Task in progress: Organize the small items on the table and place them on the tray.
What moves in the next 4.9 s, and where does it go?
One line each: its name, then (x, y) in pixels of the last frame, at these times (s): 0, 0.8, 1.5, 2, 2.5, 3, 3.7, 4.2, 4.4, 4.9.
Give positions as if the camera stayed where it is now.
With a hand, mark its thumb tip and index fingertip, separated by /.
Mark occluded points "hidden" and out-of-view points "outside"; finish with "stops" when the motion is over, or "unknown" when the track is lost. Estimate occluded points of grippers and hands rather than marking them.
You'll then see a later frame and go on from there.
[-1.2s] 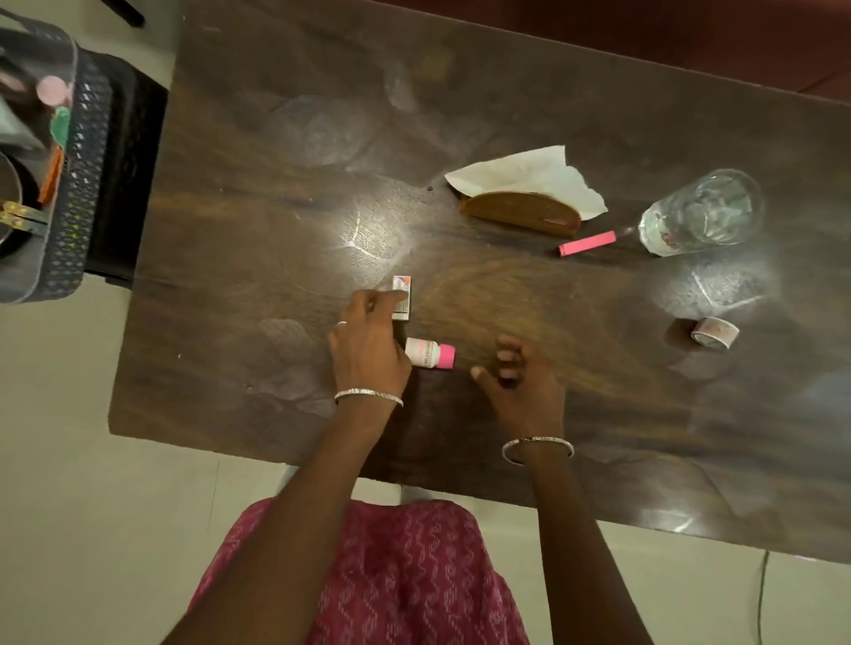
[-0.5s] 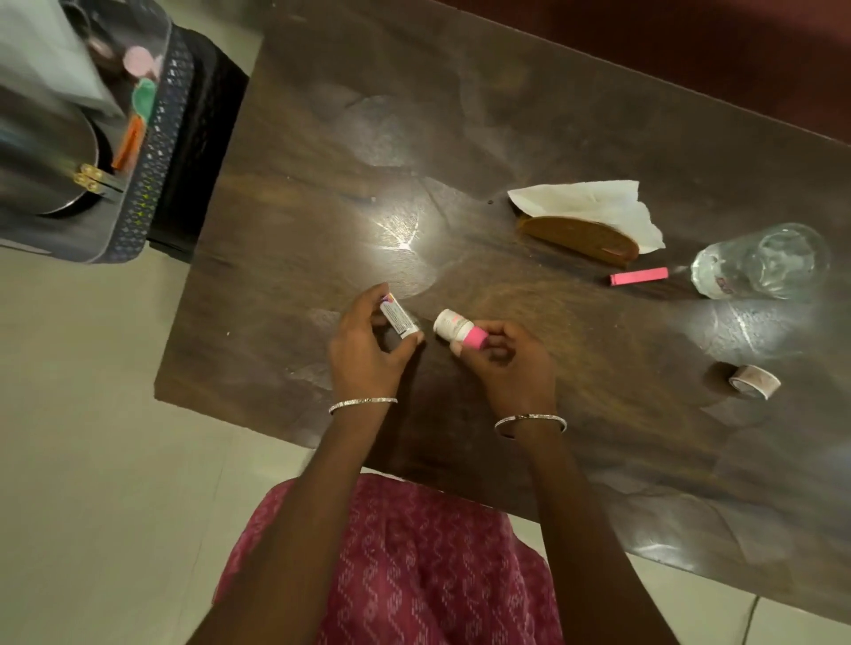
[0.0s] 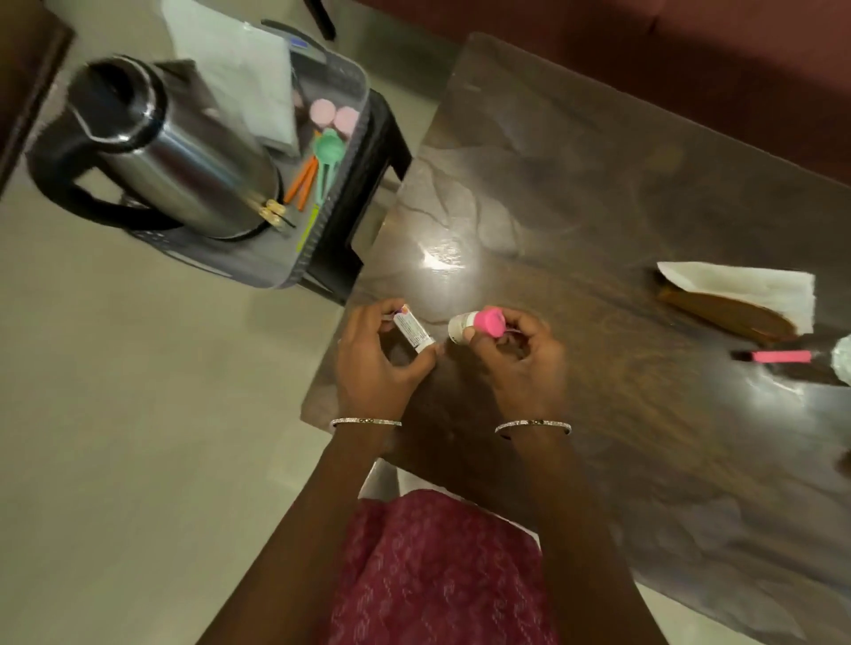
small white matchbox: (414, 328) (246, 259) (260, 262) (260, 261) (251, 259) stops
small white bottle with pink cap: (477, 324) (264, 240) stops
pink rectangular stick: (781, 356) (781, 356) (781, 356) (781, 356) (781, 356) (781, 356) (781, 356) (785, 358) (767, 371) (738, 412)
small roll of tape: outside outside outside outside outside outside outside outside outside (800, 460)
left hand: (436, 346)/(405, 305) (256, 264)/(226, 256) (225, 259)/(229, 254) (235, 259)/(233, 256) (282, 277)/(282, 265) (467, 338)/(476, 327) (752, 392)/(757, 389) (792, 388)/(811, 345) (767, 384)/(763, 374) (755, 420)/(735, 409)
right hand: (466, 331)/(485, 313) (256, 248)/(258, 228) (253, 239)/(258, 226) (257, 243)/(260, 221) (353, 257)/(345, 247) (540, 356)/(534, 346) (848, 466)/(850, 450) outside outside (791, 465)/(809, 463)

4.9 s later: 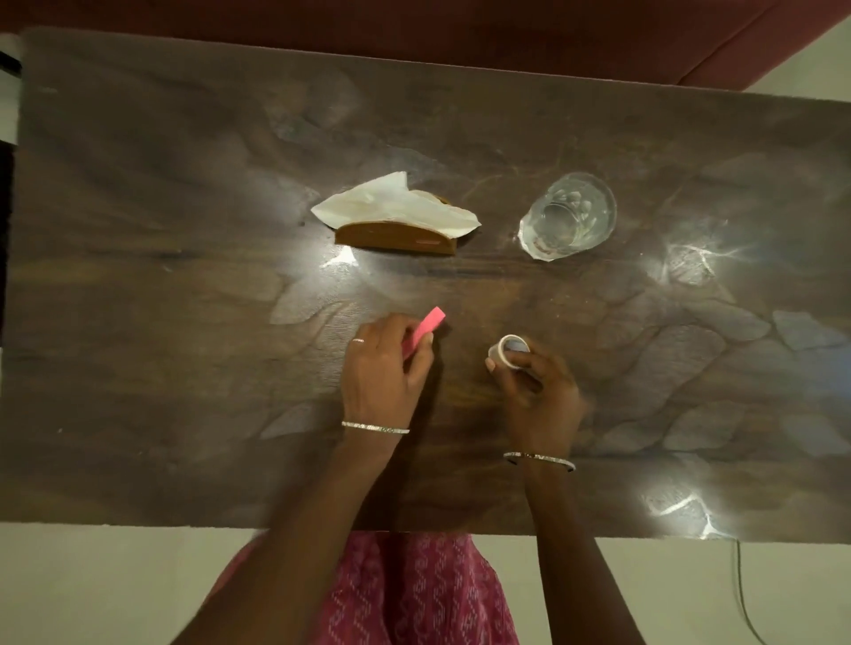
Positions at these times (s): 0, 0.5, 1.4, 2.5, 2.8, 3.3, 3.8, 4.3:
pink rectangular stick: (423, 331) (180, 373) outside outside outside outside outside outside
small roll of tape: (509, 352) (266, 359) outside outside outside outside outside hidden
left hand: (425, 335)/(412, 330) (185, 376)/(177, 361) outside outside outside outside outside outside
right hand: (491, 362)/(507, 353) (245, 373)/(269, 360) outside outside outside outside outside outside

